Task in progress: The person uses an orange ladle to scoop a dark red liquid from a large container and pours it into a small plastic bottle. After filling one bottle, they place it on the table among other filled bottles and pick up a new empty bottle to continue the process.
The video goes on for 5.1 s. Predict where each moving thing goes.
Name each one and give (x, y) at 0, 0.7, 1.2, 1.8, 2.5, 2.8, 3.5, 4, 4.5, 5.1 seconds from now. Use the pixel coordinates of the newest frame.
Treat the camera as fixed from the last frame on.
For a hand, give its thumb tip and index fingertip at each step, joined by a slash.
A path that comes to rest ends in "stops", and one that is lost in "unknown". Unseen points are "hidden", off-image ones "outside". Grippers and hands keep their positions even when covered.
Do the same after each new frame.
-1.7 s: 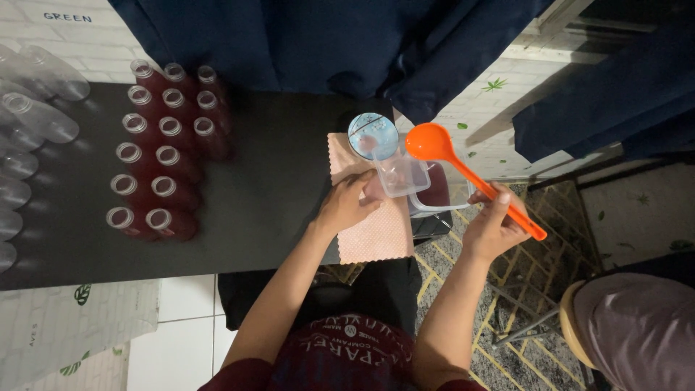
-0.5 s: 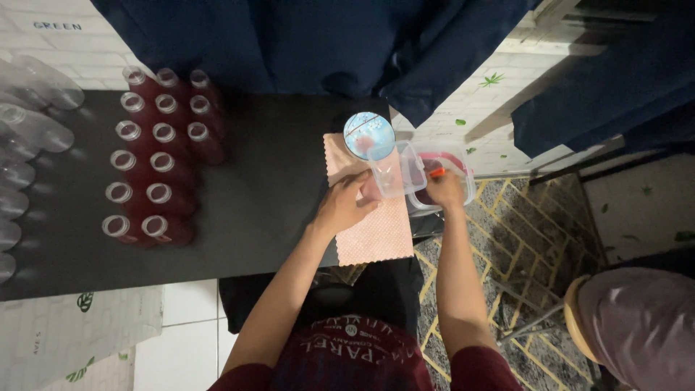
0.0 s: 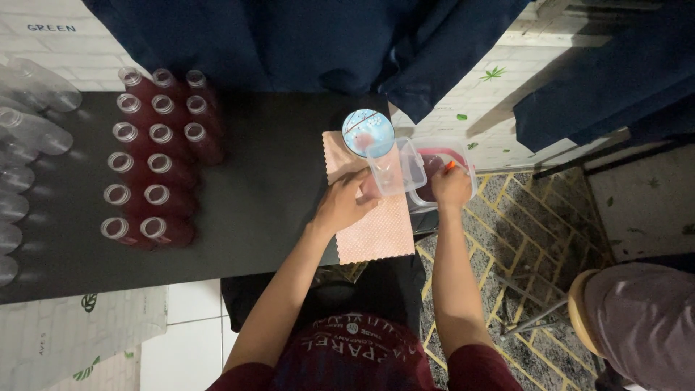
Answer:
orange plastic ladle: (448, 167) (446, 165) (452, 165) (472, 183) (507, 180) (489, 179) (456, 176) (456, 177) (492, 168) (442, 164)
right hand: (444, 166)/(447, 175) (463, 167)/(454, 173) (472, 167)/(462, 172) (495, 193)/(487, 194) (537, 194)/(530, 196) (524, 193)/(518, 195) (491, 190)/(484, 187) (489, 197)/(481, 190) (524, 180)/(512, 181) (448, 166)/(449, 173)

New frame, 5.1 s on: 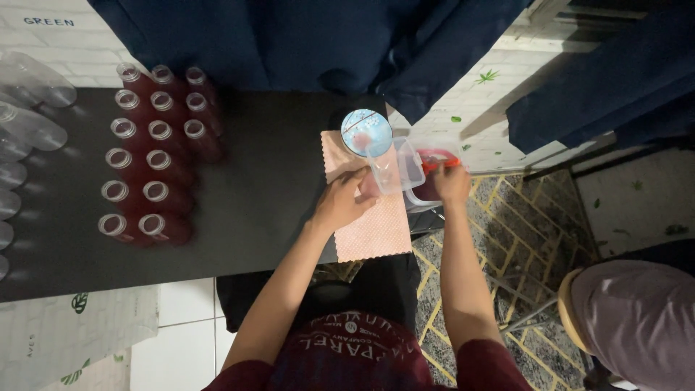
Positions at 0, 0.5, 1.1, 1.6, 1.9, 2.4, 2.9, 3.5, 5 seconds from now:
orange plastic ladle: (437, 164) (436, 171) (438, 167) (447, 165) (455, 166) (461, 184) (475, 192) (491, 185) (443, 181)
right hand: (442, 166)/(444, 173) (425, 177)/(433, 182) (449, 169)/(448, 175) (465, 171)/(456, 176) (473, 174)/(463, 174) (480, 194)/(471, 192) (495, 202)/(491, 206) (511, 199)/(508, 199) (474, 194)/(466, 190)

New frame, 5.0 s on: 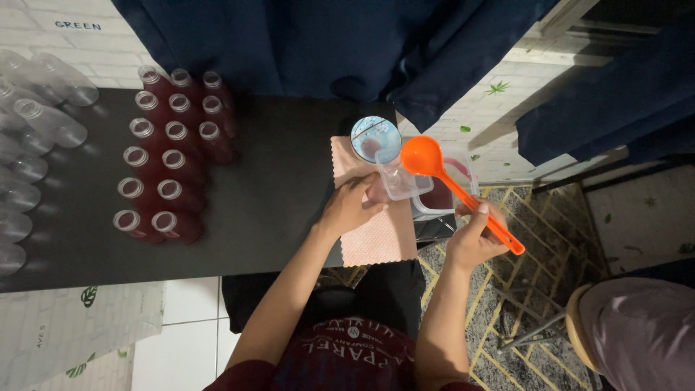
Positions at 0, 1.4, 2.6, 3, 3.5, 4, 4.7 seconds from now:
orange plastic ladle: (454, 188) (494, 181) (453, 175) (448, 176) (455, 182) (469, 198) (504, 195)
left hand: (385, 207)/(379, 175) (384, 207)/(378, 176) (379, 209)/(366, 193) stops
right hand: (485, 203)/(477, 198) (521, 193)/(513, 197) (441, 180)/(444, 188) (463, 176)/(460, 180) (473, 189)/(461, 195) (487, 210)/(482, 210) (525, 207)/(520, 207)

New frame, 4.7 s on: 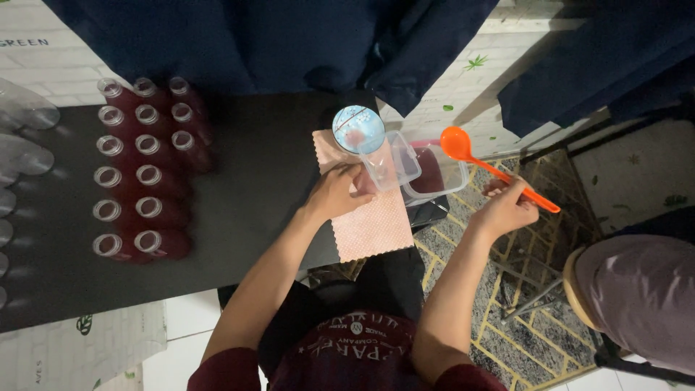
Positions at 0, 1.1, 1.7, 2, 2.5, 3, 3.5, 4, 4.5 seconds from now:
orange plastic ladle: (491, 169) (443, 166) (442, 167) (441, 162) (471, 162) (426, 158) (433, 158) (424, 161) (428, 156)
left hand: (369, 200)/(358, 182) (369, 200)/(357, 178) (367, 199)/(358, 179) (369, 196)/(359, 176) (367, 199)/(357, 175) (365, 201)/(355, 177) (365, 200)/(356, 173) (365, 197)/(356, 177) (361, 194)/(355, 164)
right hand: (512, 179)/(508, 180) (474, 173)/(467, 170) (471, 180)/(468, 173) (473, 180)/(470, 175) (492, 167)/(486, 170) (424, 160)/(426, 163) (426, 164)/(429, 171) (416, 163)/(420, 168) (422, 156)/(429, 165)

